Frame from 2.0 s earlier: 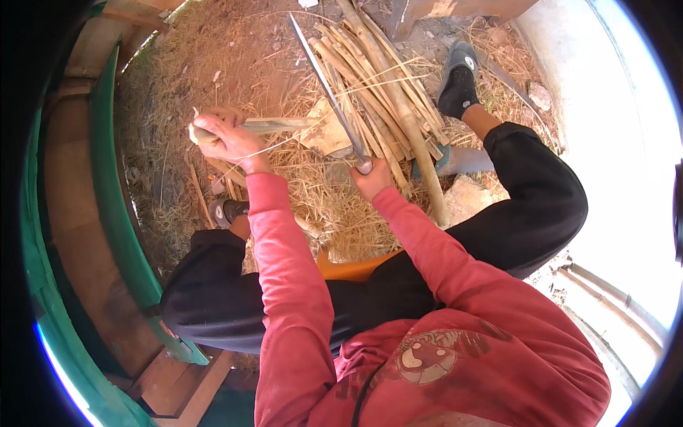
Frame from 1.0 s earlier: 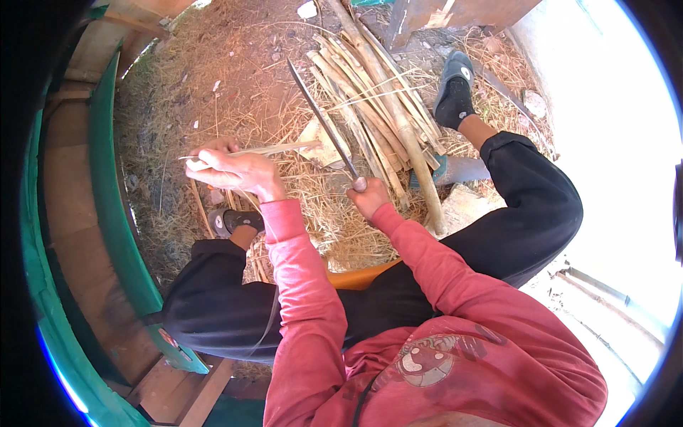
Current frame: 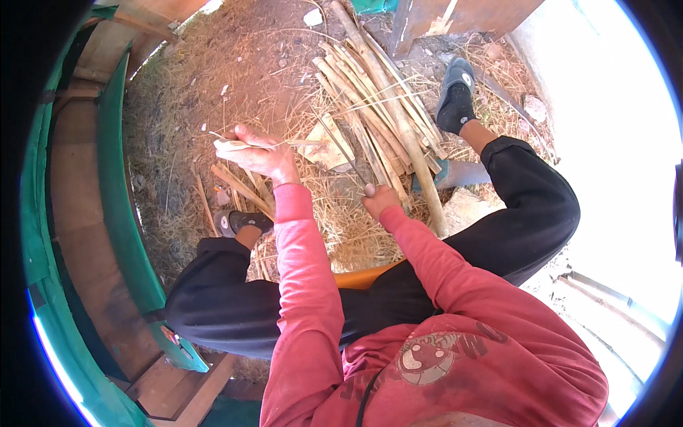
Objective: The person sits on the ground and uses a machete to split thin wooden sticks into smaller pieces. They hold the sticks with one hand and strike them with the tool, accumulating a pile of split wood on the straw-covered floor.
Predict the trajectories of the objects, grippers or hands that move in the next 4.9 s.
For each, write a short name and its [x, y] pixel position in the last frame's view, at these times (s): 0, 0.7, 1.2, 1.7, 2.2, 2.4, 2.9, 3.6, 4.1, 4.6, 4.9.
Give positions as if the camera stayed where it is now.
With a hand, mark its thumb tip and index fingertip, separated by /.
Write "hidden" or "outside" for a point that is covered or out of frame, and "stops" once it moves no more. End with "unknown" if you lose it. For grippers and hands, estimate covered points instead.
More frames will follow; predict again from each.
machete: [339, 147] [336, 158] [338, 151] [322, 151] [317, 137] [329, 163] [329, 164] [322, 151] [338, 158] [374, 89] [375, 90]
split bamboo stick with a dangling fiber: [269, 144] [261, 150] [256, 158] [253, 158] [251, 161] [252, 160] [249, 162] [254, 152] [236, 164] [249, 182] [251, 184]
left hand: [238, 127]/[232, 132] [214, 139]/[219, 148] [205, 167]/[211, 163] [215, 146]/[208, 154] [210, 161]/[207, 157] [213, 150]/[214, 153] [207, 159]/[214, 161] [214, 137]/[218, 143] [171, 157]/[183, 166] [111, 235]/[128, 227] [117, 242]/[139, 240]
right hand: [364, 199]/[371, 196] [358, 200]/[367, 200] [362, 199]/[372, 195] [353, 197]/[360, 197] [350, 194]/[359, 193] [358, 199]/[366, 203] [357, 199]/[366, 198] [351, 196]/[359, 194] [358, 194]/[370, 194] [352, 149]/[350, 154] [345, 150]/[347, 157]

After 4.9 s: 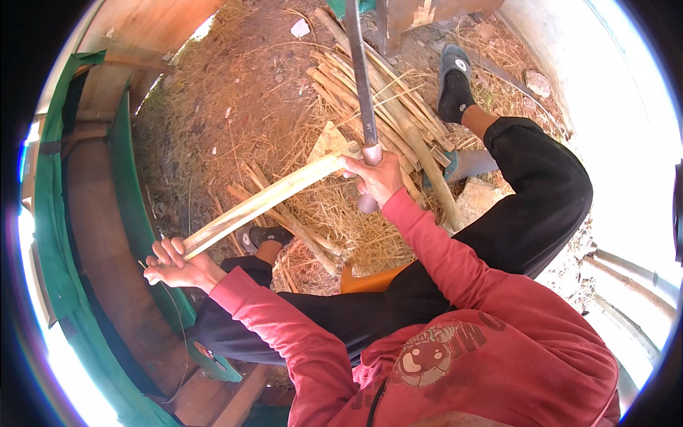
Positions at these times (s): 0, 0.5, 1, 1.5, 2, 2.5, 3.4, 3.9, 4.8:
machete: [364, 94] [379, 94] [392, 91] [402, 98] [373, 115] [350, 137] [338, 98] [280, 165] [345, 164]
split bamboo stick with a dangling fiber: [259, 203] [267, 204] [246, 222] [282, 228] [276, 218] [274, 220] hidden hidden hidden
split bamboo stick: hidden hidden hidden hidden hidden hidden [272, 208] [201, 218] [260, 157]
left hand: [142, 271]/[162, 266] [145, 277]/[162, 267] [138, 215]/[158, 204] [253, 182]/[236, 187] [319, 213]/[303, 202] [333, 182]/[325, 176] [210, 155]/[224, 153] [88, 192]/[102, 192] [213, 149]/[231, 149]
right hand: [343, 159]/[349, 165] [350, 153]/[354, 159] [377, 148]/[381, 158] [405, 150]/[414, 151] [392, 164]/[403, 157] [369, 184]/[374, 177] [338, 162]/[356, 165] [333, 231]/[353, 215] [376, 206]/[385, 202]

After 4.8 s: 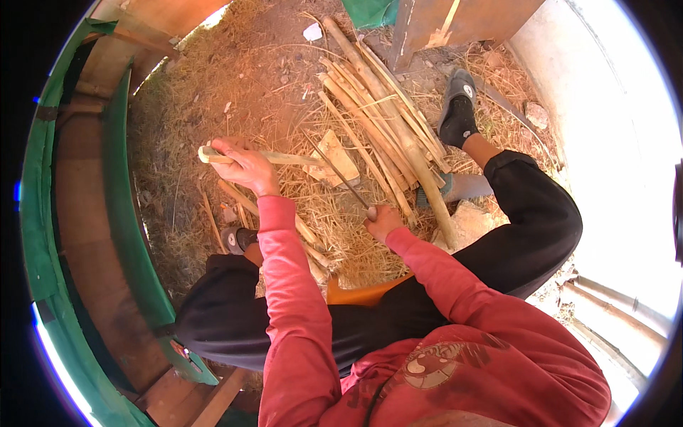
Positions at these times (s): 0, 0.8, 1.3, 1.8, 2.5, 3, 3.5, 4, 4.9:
machete: [340, 175] [318, 127] [330, 125] [325, 158] [319, 134] [312, 139] [340, 153] [341, 165] [352, 176]
split bamboo stick: [263, 158] [261, 171] [264, 176] [261, 181] [266, 170] [260, 179] [259, 182] [262, 175] [261, 170]
left hand: [215, 143]/[232, 146] [215, 162]/[232, 164] [219, 168]/[234, 170] [214, 172]/[229, 177] [220, 159]/[237, 165] [212, 172]/[231, 174] [206, 187]/[227, 186] [218, 179]/[220, 181] [222, 160]/[216, 163]
right hand: [368, 220]/[376, 216] [354, 206]/[358, 193] [353, 204]/[356, 200] [362, 216]/[365, 206] [352, 206]/[359, 197] [355, 212]/[358, 199] [369, 209]/[375, 202] [366, 217]/[373, 212] [373, 217]/[377, 211]

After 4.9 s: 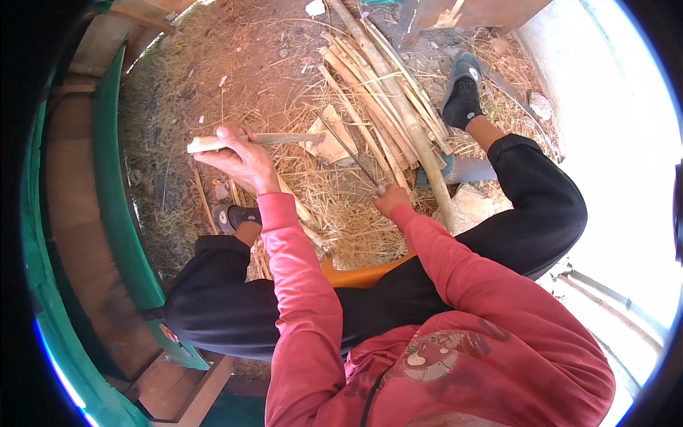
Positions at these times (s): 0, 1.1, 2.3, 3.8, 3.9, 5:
machete: [351, 153] [336, 122] [341, 167] [336, 172] [339, 168] [336, 160]
split bamboo stick: [258, 140] [250, 151] [254, 159] [250, 158] [250, 159] [260, 144]
left hand: [216, 127]/[210, 132] [196, 138]/[217, 151] [220, 153]/[227, 163] [221, 145]/[231, 159] [220, 146]/[231, 161] [231, 134]/[242, 141]
right hand: [372, 196]/[375, 190] [363, 185]/[367, 180] [367, 206]/[372, 201] [366, 209]/[373, 204] [368, 209]/[376, 204] [365, 205]/[370, 200]

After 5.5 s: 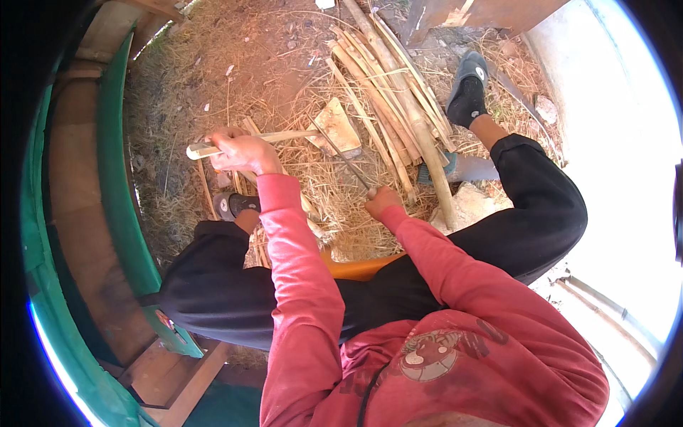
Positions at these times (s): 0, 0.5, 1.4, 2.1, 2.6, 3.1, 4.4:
machete: [341, 156] [337, 136] [325, 139] [332, 122] [335, 133] [342, 168] [368, 90]
split bamboo stick: [256, 140] [256, 142] [249, 147] [252, 147] [254, 145] [246, 152] [248, 171]
left hand: [216, 133]/[230, 140] [224, 134]/[236, 143] [215, 137]/[228, 145] [209, 142]/[228, 147] [206, 144]/[223, 145] [202, 147]/[216, 149] [144, 201]/[152, 210]
right hand: [364, 198]/[368, 196] [366, 187]/[370, 184] [359, 192]/[366, 190] [358, 187]/[366, 180] [367, 194]/[371, 191] [365, 198]/[370, 193] [350, 150]/[353, 155]

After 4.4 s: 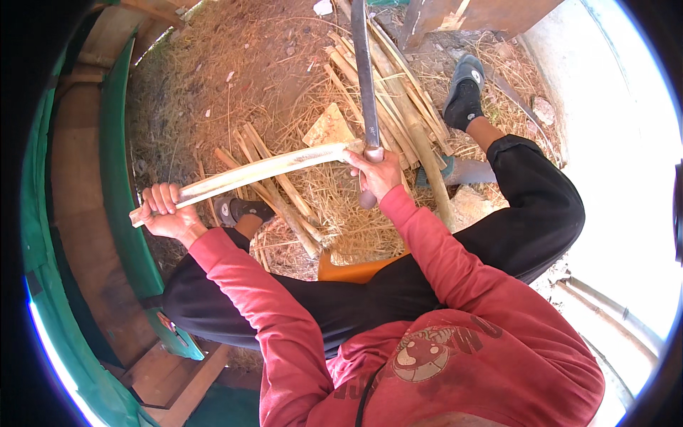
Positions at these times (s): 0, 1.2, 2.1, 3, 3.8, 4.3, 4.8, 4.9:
machete: [366, 94] [374, 98] [355, 105] [346, 145] [344, 131] [346, 157] [351, 134] [353, 126]
split bamboo stick: [248, 174] [248, 179] [224, 158] [259, 126] [260, 128] [253, 131] [278, 136] [262, 139]
left hand: [146, 203]/[154, 212] [143, 189]/[153, 190] [103, 152]/[153, 146] [227, 111]/[255, 122] [236, 110]/[256, 122] [219, 120]/[241, 130] [242, 127]/[266, 135] [233, 127]/[255, 137]
right hand: [348, 154]/[351, 159] [351, 149]/[357, 157] [353, 158]/[362, 162] [366, 195]/[376, 196] [368, 199]/[374, 201] [366, 202]/[375, 202] [369, 191]/[376, 192] [368, 188]/[376, 190]

